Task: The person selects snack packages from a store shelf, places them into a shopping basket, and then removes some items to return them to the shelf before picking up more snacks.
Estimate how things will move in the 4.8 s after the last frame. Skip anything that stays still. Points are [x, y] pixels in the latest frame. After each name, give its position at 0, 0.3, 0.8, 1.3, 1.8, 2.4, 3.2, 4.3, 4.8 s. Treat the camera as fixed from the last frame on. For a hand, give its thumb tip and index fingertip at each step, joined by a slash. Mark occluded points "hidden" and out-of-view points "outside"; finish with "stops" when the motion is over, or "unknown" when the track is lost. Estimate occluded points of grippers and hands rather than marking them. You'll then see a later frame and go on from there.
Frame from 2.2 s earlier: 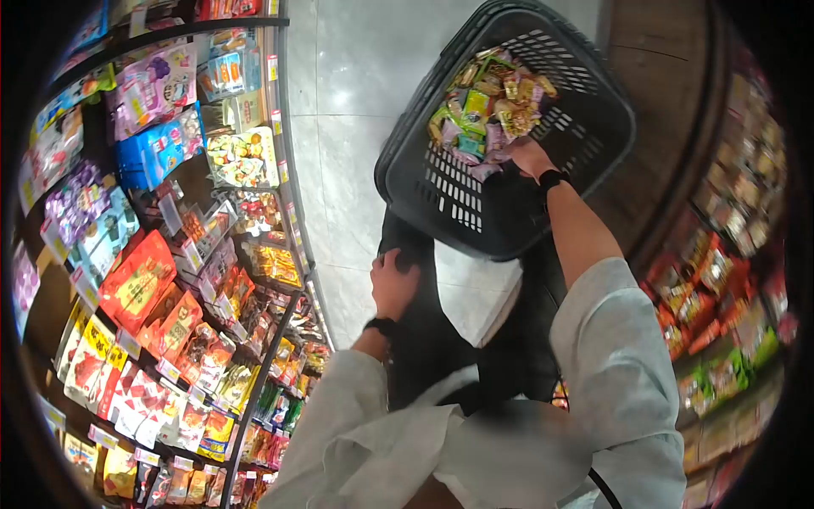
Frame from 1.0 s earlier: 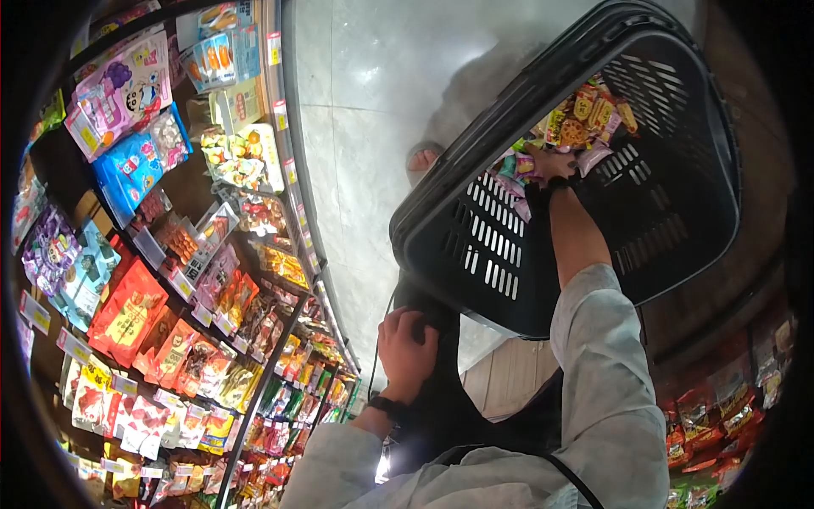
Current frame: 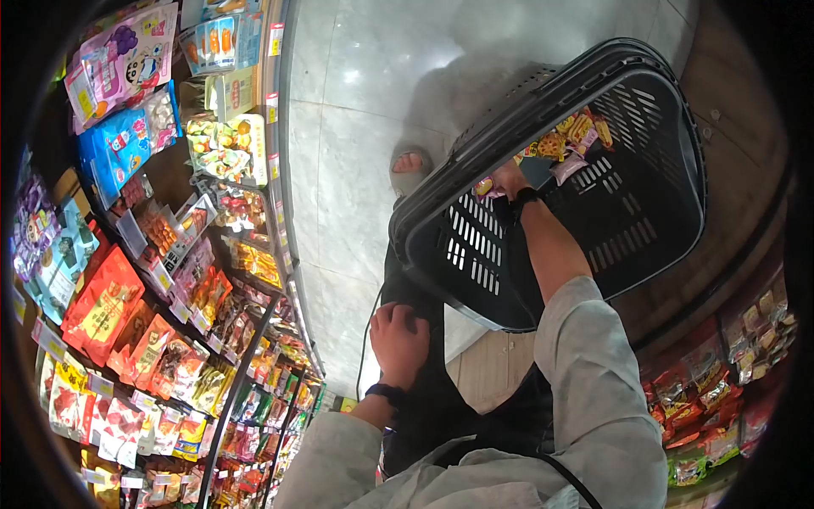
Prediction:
pink snack packet: hidden hidden [535, 205] hidden outside outside outside [469, 498] hidden
pink snack packet: hidden hidden [612, 225] hidden outside outside outside [366, 502] [384, 503]
pink snack packet: hidden hidden [553, 266] outside outside outside outside [367, 503] [386, 505]
pink snack packet: hidden hidden hidden hidden hidden outside outside [370, 501] [389, 502]
left hand: [416, 321]/[410, 313] [413, 322]/[406, 314] [393, 324]/[386, 316] [278, 343]/[291, 339] outside outside outside [466, 496]/[466, 498] [477, 486]/[484, 487]
right hand: [476, 165]/[484, 153] [487, 167]/[502, 156] [567, 237]/[582, 216] unknown

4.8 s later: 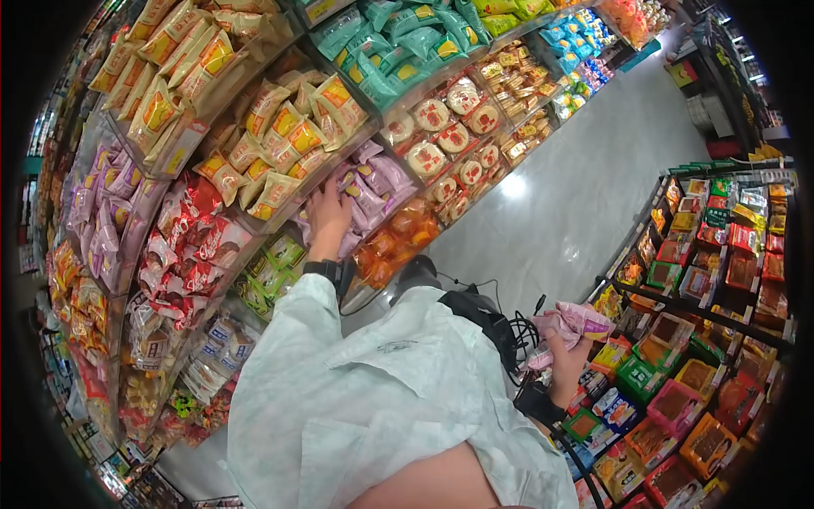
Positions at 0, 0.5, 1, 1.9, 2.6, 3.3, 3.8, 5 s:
pink snack packet: [585, 319] [621, 308] [636, 301] [615, 265] [569, 272] [441, 222] [362, 182] hidden
pink snack packet: [541, 360] [585, 347] [603, 338] [578, 313] [585, 329] [562, 297] [536, 315] [556, 322]
pink snack packet: [555, 327] [595, 316] [614, 308] [589, 274] [581, 298] [565, 261] [549, 279] [546, 299]
left hand: [344, 195]/[332, 172] [340, 205]/[324, 184] [343, 193]/[315, 174] [352, 187]/[329, 176] [576, 290]/[565, 264] [454, 232]/[442, 222] [375, 188]/[348, 183] [448, 379]/[434, 372]
right hand: [549, 332]/[583, 305] [592, 323]/[614, 296] [610, 314]/[632, 286] [582, 283]/[599, 255] [576, 309]/[571, 272] [555, 268]/[552, 251] [539, 280]/[543, 266] [555, 295]/[544, 281]

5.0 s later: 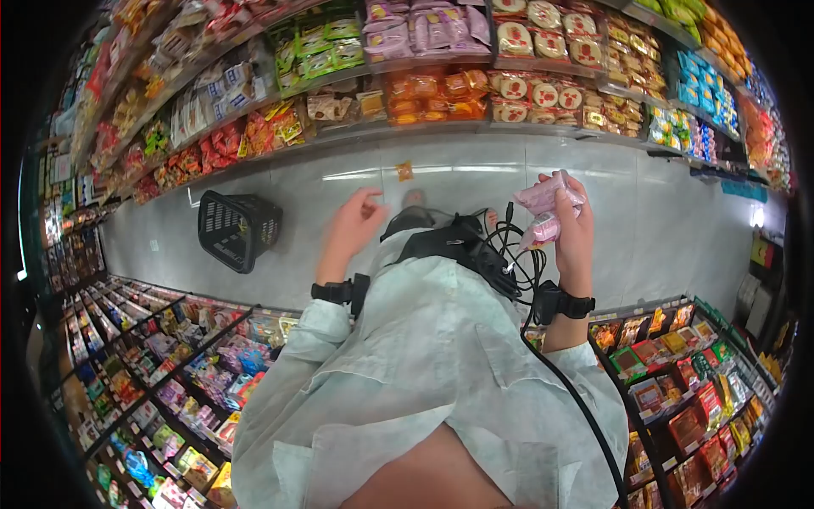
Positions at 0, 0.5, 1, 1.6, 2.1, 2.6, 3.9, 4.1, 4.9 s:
pink snack packet: [541, 230] [324, 230] hidden hidden hidden hidden hidden hidden hidden
pink snack packet: [547, 195] [314, 198] [250, 214] [377, 283] [373, 281] [368, 278] hidden hidden hidden
small orange snack packet: [404, 171] [404, 171] [404, 171] [404, 171] [401, 170] [403, 182] [455, 101] [455, 81] [452, 81]
left hand: [390, 210]/[381, 196] [317, 248]/[306, 173] [273, 228]/[240, 194] [385, 288]/[371, 281] [379, 285]/[366, 278] [374, 283]/[361, 277] [334, 297]/[327, 295] [349, 304]/[341, 302] [343, 285]/[335, 280]
right hand: [560, 192]/[555, 177] [314, 202]/[320, 181] [243, 241]/[245, 203] [364, 169]/[366, 167] [404, 182]/[402, 181] [400, 192]/[405, 187] [447, 120]/[456, 110] [443, 98]/[450, 80] [442, 100]/[448, 80]

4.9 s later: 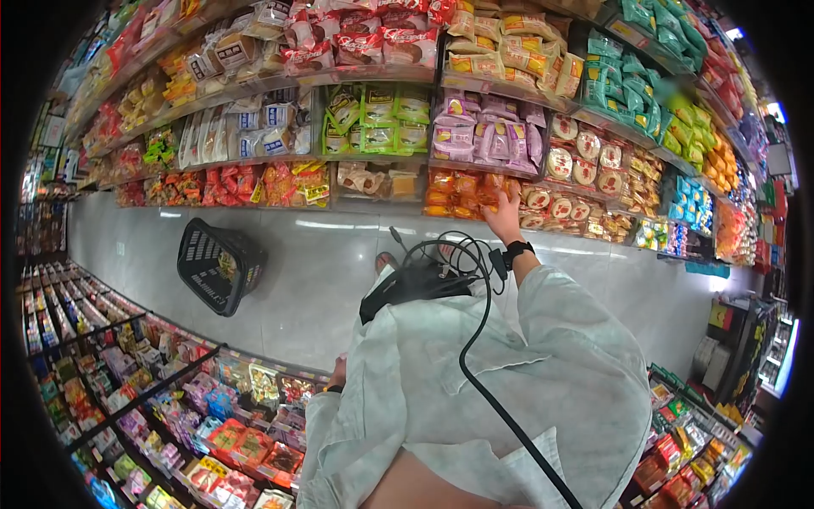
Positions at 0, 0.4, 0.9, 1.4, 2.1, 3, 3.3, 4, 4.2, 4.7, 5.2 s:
pink snack packet: hidden [308, 311] [378, 249] [463, 150] [483, 104] hidden hidden hidden hidden hidden hidden
pink snack packet: hidden [287, 285] [339, 197] [339, 221] [338, 305] [384, 217] [407, 218] [523, 116] hidden hidden hidden
left hand: [355, 360]/[344, 353] [303, 289]/[293, 278] [364, 205]/[344, 186] [346, 210]/[324, 211] [331, 294]/[325, 297] [389, 242]/[380, 205] [406, 252]/[393, 205] [378, 343]/[374, 342] [393, 351]/[390, 351] [373, 325]/[373, 324] [343, 352]/[347, 350]
right hand: [485, 208]/[494, 190] [499, 208]/[498, 201] [407, 266]/[407, 238] [475, 168]/[478, 163] [470, 100]/[482, 102] [414, 239]/[415, 221] [409, 237]/[411, 208] [506, 117]/[522, 101] [504, 112]/[523, 96] [510, 122]/[509, 115] [344, 185]/[342, 185]

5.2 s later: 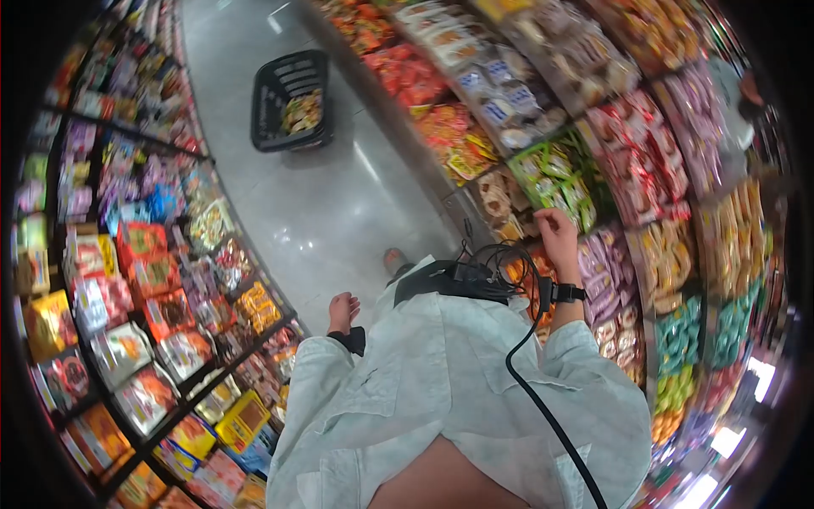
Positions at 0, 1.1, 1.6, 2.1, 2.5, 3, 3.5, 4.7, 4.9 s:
pink snack packet: hidden hidden hidden [291, 119] [321, 150] [315, 147] [269, 78] [352, 292] [353, 321]
teal snack packet: hidden hidden hidden [313, 139] [313, 139] [314, 134] [274, 66] [349, 308] [348, 335]
left hand: [348, 295]/[350, 295] [284, 231]/[287, 232] [244, 173]/[250, 174] [269, 141]/[264, 143] [272, 136]/[268, 139] [270, 135]/[266, 137] [257, 143]/[254, 146] [223, 185]/[225, 187] [224, 193]/[227, 194]
right hand: [542, 219]/[540, 216] [309, 77]/[308, 77] [306, 56]/[308, 56] [301, 91]/[304, 92] [307, 147]/[317, 135] [311, 140]/[315, 133] [268, 74]/[269, 69] [340, 287]/[342, 292] [337, 318]/[345, 323]

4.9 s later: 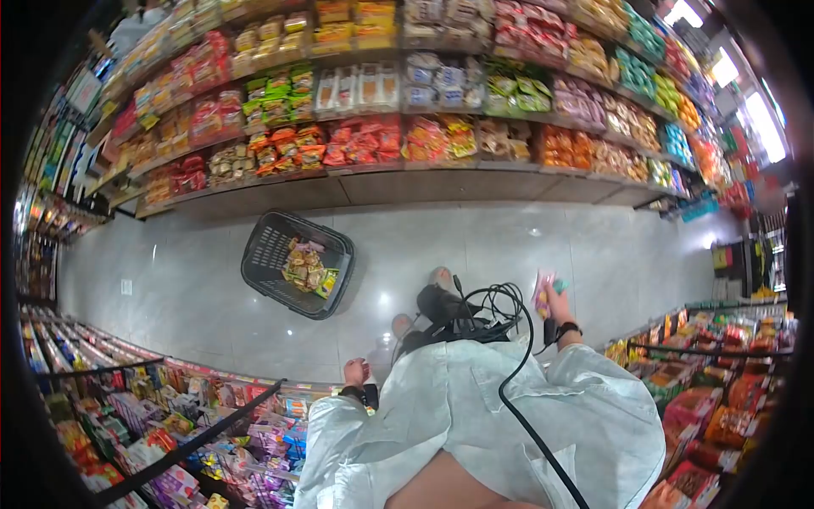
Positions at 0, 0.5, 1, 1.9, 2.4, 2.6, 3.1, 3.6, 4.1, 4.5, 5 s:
pink snack packet: [544, 285] [596, 254] [619, 266] [607, 175] [585, 122] [585, 97] [581, 91] hidden hidden hidden hidden
pink snack packet: [543, 305] [604, 273] [623, 237] [643, 187] [643, 151] [647, 137] [651, 138] [645, 134] [640, 138] [629, 139] [616, 122]
teal snack packet: [560, 285] [622, 257] [637, 263] [647, 178] [644, 144] [648, 131] [650, 132] [647, 127] [656, 136] [664, 213] [648, 257]
left hand: [362, 359]/[363, 357] [422, 302]/[422, 301] [639, 273]/[640, 257] [619, 163]/[617, 158] [589, 122]/[581, 116] [588, 104]/[581, 102] [587, 101]/[581, 99] [642, 130]/[635, 130] [643, 142]/[635, 136] [633, 148]/[627, 142] [623, 135]/[616, 126]
right hand: [546, 286]/[548, 286] [604, 264]/[613, 246] [630, 276]/[637, 254] [641, 177]/[643, 173] [639, 142]/[640, 139] [643, 129]/[643, 126] [647, 129]/[647, 127] [643, 127]/[644, 120] [656, 135]/[652, 129] [663, 207]/[661, 213] [644, 249]/[640, 254]

